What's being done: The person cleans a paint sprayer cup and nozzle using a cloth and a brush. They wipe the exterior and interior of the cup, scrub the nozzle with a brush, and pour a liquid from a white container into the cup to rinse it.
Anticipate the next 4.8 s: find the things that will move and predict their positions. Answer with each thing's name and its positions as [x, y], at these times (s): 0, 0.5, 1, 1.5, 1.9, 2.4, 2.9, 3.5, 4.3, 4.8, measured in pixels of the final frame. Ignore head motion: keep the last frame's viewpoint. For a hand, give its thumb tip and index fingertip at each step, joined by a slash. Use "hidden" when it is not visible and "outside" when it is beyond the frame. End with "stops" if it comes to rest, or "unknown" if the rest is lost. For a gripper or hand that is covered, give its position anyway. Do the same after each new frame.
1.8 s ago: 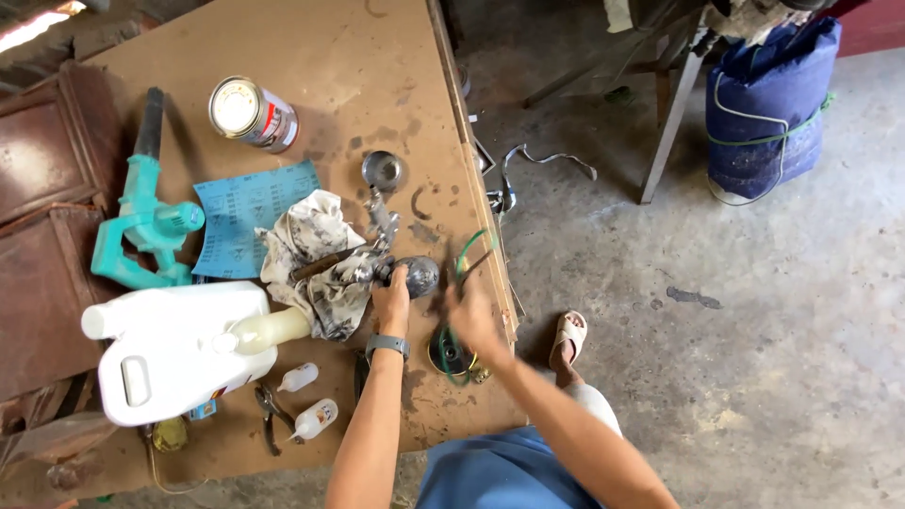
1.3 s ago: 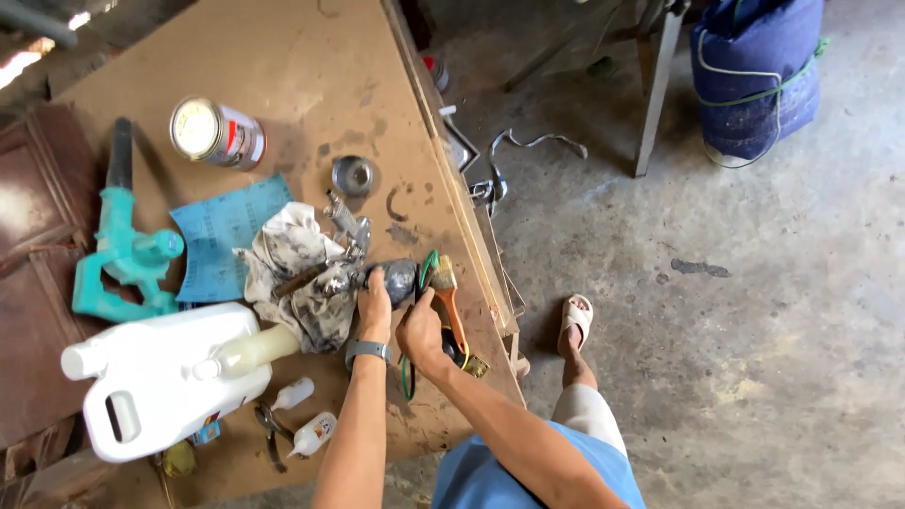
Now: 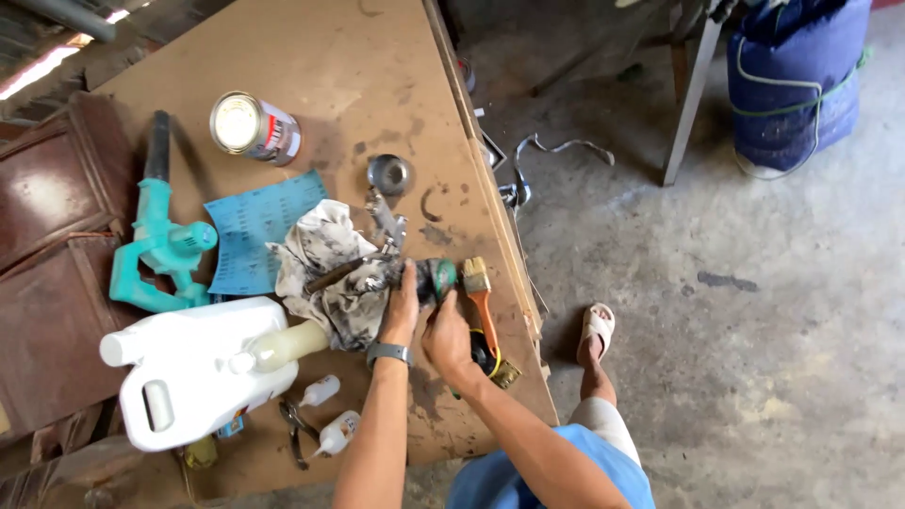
metal spray gun with paint cup: [410, 271] [401, 271] [408, 282] [395, 285] [381, 284] [374, 277] [394, 282] [393, 284] [393, 309] [392, 309]
green-handled scissors: [444, 304] [450, 314] [476, 327] [427, 297] [420, 288] [407, 302] [425, 289] [428, 315] [429, 308] [414, 315]
left hand: [409, 258]/[410, 272] [400, 265]/[413, 277] [406, 289]/[400, 281] [394, 293]/[385, 279] [379, 293]/[373, 280] [365, 288]/[363, 276] [383, 286]/[377, 271] [380, 288]/[382, 282] [382, 322]/[379, 327] [389, 326]/[389, 325]
right hand: [429, 324]/[457, 292] [434, 316]/[467, 294] [465, 324]/[486, 296] [426, 329]/[434, 301] [413, 318]/[422, 298] [405, 330]/[416, 307] [418, 318]/[435, 287] [413, 309]/[434, 279] [407, 303]/[414, 303] [393, 309]/[398, 306]

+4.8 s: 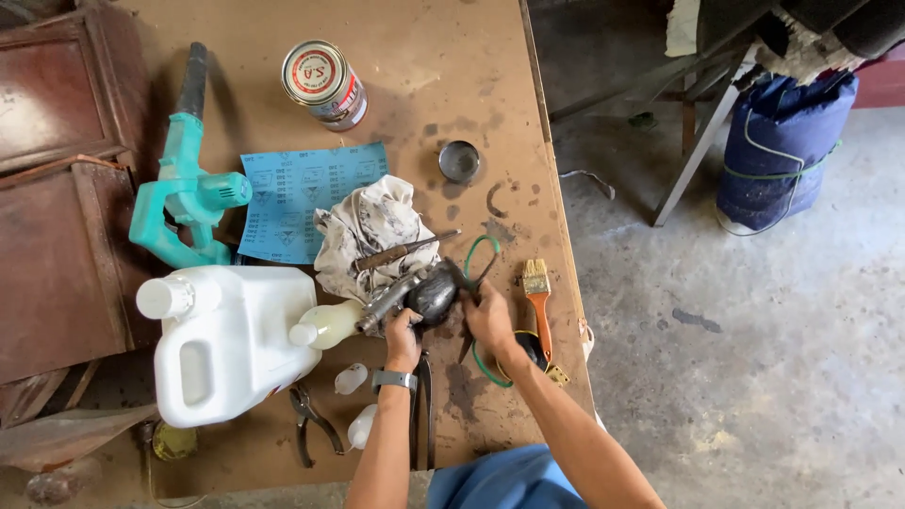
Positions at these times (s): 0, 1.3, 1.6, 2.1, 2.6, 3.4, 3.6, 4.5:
metal spray gun with paint cup: [421, 297] [433, 271] [434, 270] [427, 273] [429, 270] [439, 269] [433, 268] [430, 256]
green-handled scissors: [479, 303] [479, 290] [483, 289] [507, 317] [484, 288] [511, 292] [507, 302] [515, 291]
left hand: [417, 314]/[416, 314] [435, 285]/[426, 277] [431, 286]/[422, 277] [417, 292]/[411, 285] [421, 288]/[415, 278] [430, 281]/[414, 266] [431, 280]/[414, 265] [437, 269]/[428, 262]
right hand: [458, 293]/[461, 291] [467, 287]/[478, 264] [465, 279]/[477, 257] [498, 302]/[504, 287] [467, 286]/[480, 261] [476, 278]/[482, 263] [477, 291]/[483, 266] [494, 276]/[501, 262]

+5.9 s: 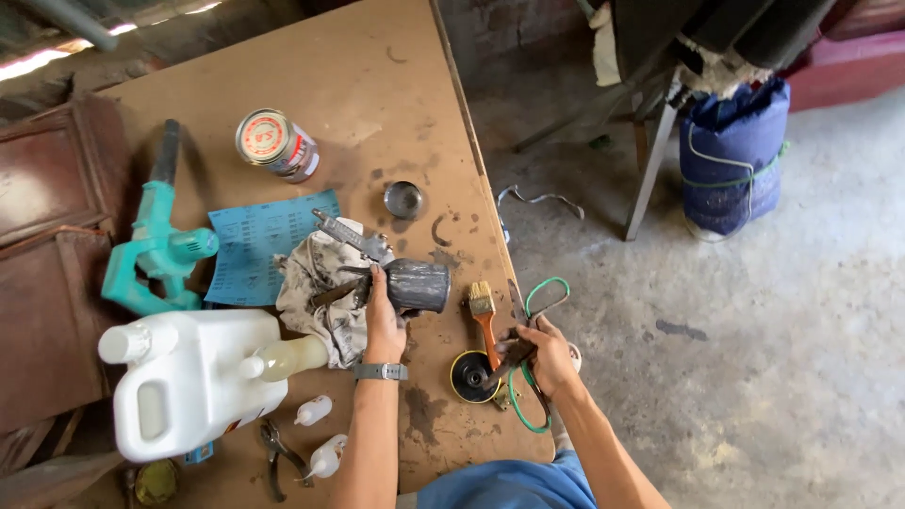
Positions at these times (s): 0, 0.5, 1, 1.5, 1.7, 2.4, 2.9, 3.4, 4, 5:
metal spray gun with paint cup: [399, 276] [408, 357] [407, 479] [410, 449] [403, 391] [427, 337] [421, 323] [422, 314] [450, 312] [450, 309]
green-handled scissors: [527, 351] [477, 400] [385, 341] [342, 341] [342, 341] hidden hidden hidden hidden hidden
long metal file: [337, 293] [337, 293] [337, 293] [342, 294] [342, 286] [451, 260] [489, 296] [484, 310] [467, 321] [481, 313]
stained white rag: [328, 287] [328, 287] [328, 287] [328, 287] [336, 294] [374, 279] stops
left hand: [378, 263]/[389, 272] [353, 350]/[390, 327] [351, 499]/[385, 452] [370, 480]/[394, 439] [376, 423]/[389, 394] [405, 332]/[429, 347] [407, 309]/[412, 334] [448, 325]/[414, 292] [466, 329]/[443, 288] [462, 326]/[436, 284]
right hand: [519, 327]/[519, 309] [488, 353]/[487, 348] [429, 313]/[436, 314] [344, 296]/[351, 273] [340, 292]/[355, 266] [465, 278]/[446, 247] [493, 310]/[493, 318] [499, 338]/[494, 335] [493, 354]/[482, 323] [511, 354]/[493, 319]

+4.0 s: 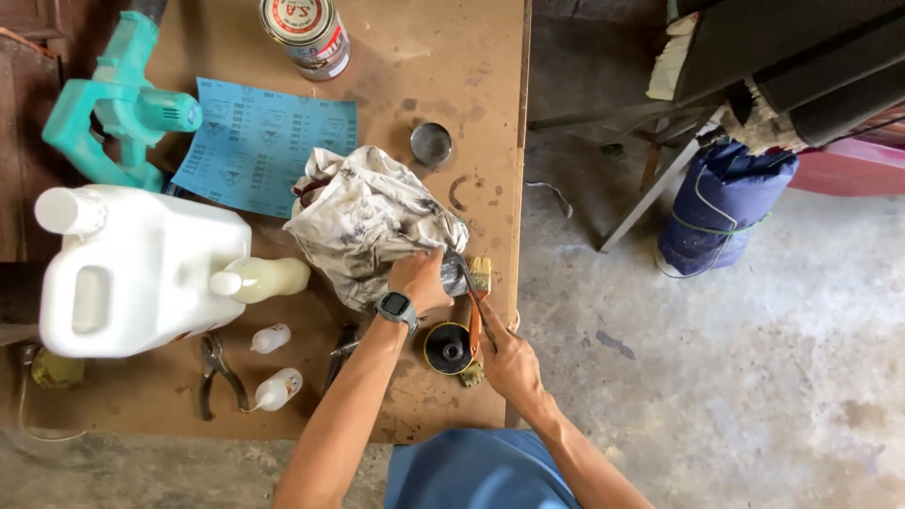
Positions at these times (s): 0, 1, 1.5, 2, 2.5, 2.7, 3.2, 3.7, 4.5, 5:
long metal file: [478, 304] [487, 298] [479, 290] [472, 281] [471, 291] [471, 285] [473, 289] [477, 295] [489, 302] [489, 305]
right hand: [484, 340]/[479, 305] [497, 343]/[489, 303] [487, 336]/[476, 300] [485, 330]/[475, 292] [483, 327]/[472, 293] [487, 326]/[476, 292] [492, 331]/[482, 295] [489, 337]/[482, 299] [491, 317]/[480, 306] [486, 319]/[480, 304]

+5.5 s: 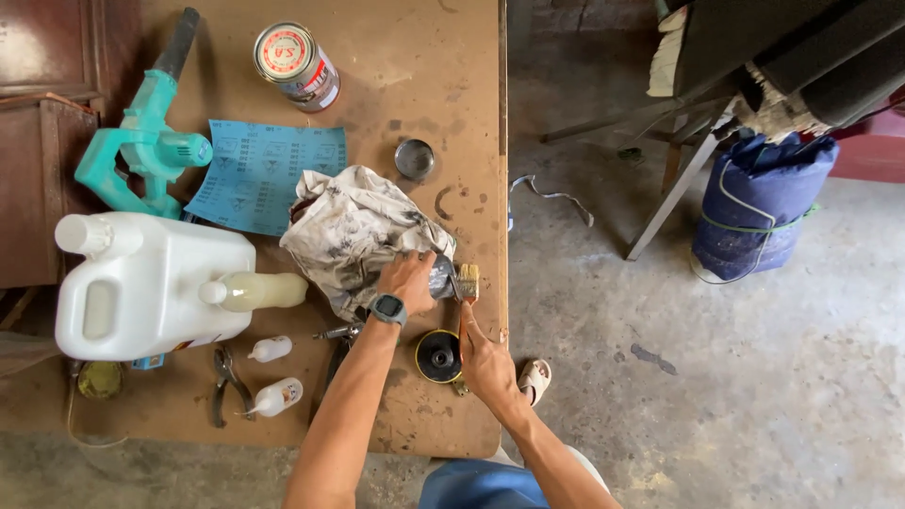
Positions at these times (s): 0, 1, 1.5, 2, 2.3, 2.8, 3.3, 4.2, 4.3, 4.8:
metal spray gun with paint cup: [436, 281] [432, 278] [426, 273] [425, 271] [426, 274] [423, 272] [428, 271] [398, 296] stops
long metal file: [461, 300] [460, 283] [462, 300] [461, 287] [464, 293] [458, 290] [455, 277] [455, 222] [446, 215] [436, 191]
left hand: [435, 303]/[428, 260] [437, 299]/[426, 257] [434, 293]/[419, 252] [434, 291]/[417, 247] [439, 290]/[415, 246] [437, 287]/[412, 244] [436, 287]/[414, 244] [415, 213]/[404, 189] [410, 198]/[413, 142] [418, 175]/[402, 144]
right hand: [465, 344]/[462, 305] [465, 328]/[458, 290] [468, 340]/[460, 301] [469, 328]/[459, 289] [476, 328]/[464, 288] [471, 322]/[458, 288] [468, 311]/[456, 277] [462, 233]/[455, 231] [456, 225]/[456, 224] [441, 198]/[438, 188]

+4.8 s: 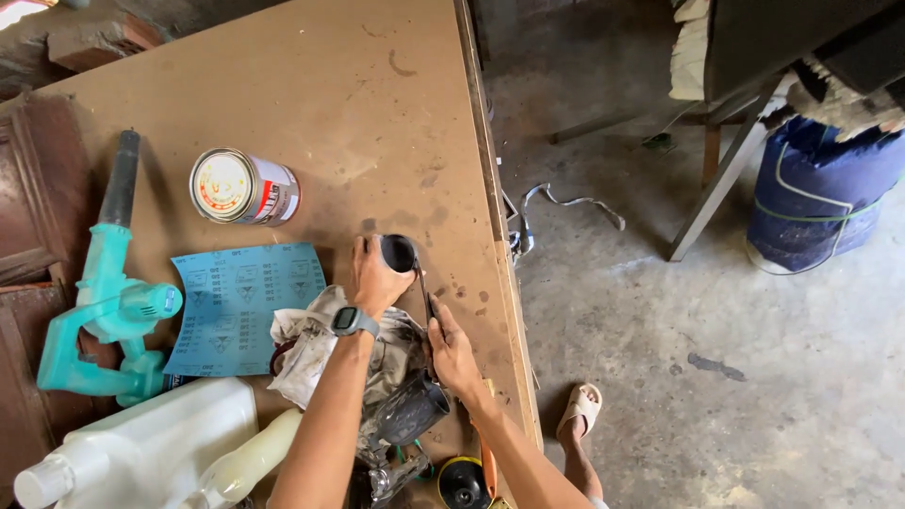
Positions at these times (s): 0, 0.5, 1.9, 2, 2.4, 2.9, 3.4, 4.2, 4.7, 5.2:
long metal file: [430, 305] [440, 274] [423, 269] [423, 272] [425, 273] [435, 271] [430, 281] [416, 286] [408, 290] [383, 376]
round metal cup lid: [397, 253] [398, 250] [394, 256] [394, 256] [393, 258] [393, 263] [394, 262] [397, 258] [367, 288] [289, 440]
left hand: [409, 276]/[384, 247] [407, 269]/[382, 243] [411, 275]/[386, 240] [410, 276]/[385, 240] [413, 281]/[388, 237] [409, 286]/[388, 238] [411, 288]/[384, 238] [413, 283]/[385, 237] [399, 307]/[357, 256] [340, 429]/[246, 404]
right hand: [435, 318]/[432, 295] [435, 317]/[432, 288] [435, 325]/[430, 294] [432, 326]/[428, 294] [438, 322]/[431, 290] [440, 316]/[433, 292] [443, 325]/[439, 296] [436, 316]/[434, 290] [444, 318]/[444, 286] [405, 327]/[418, 316]

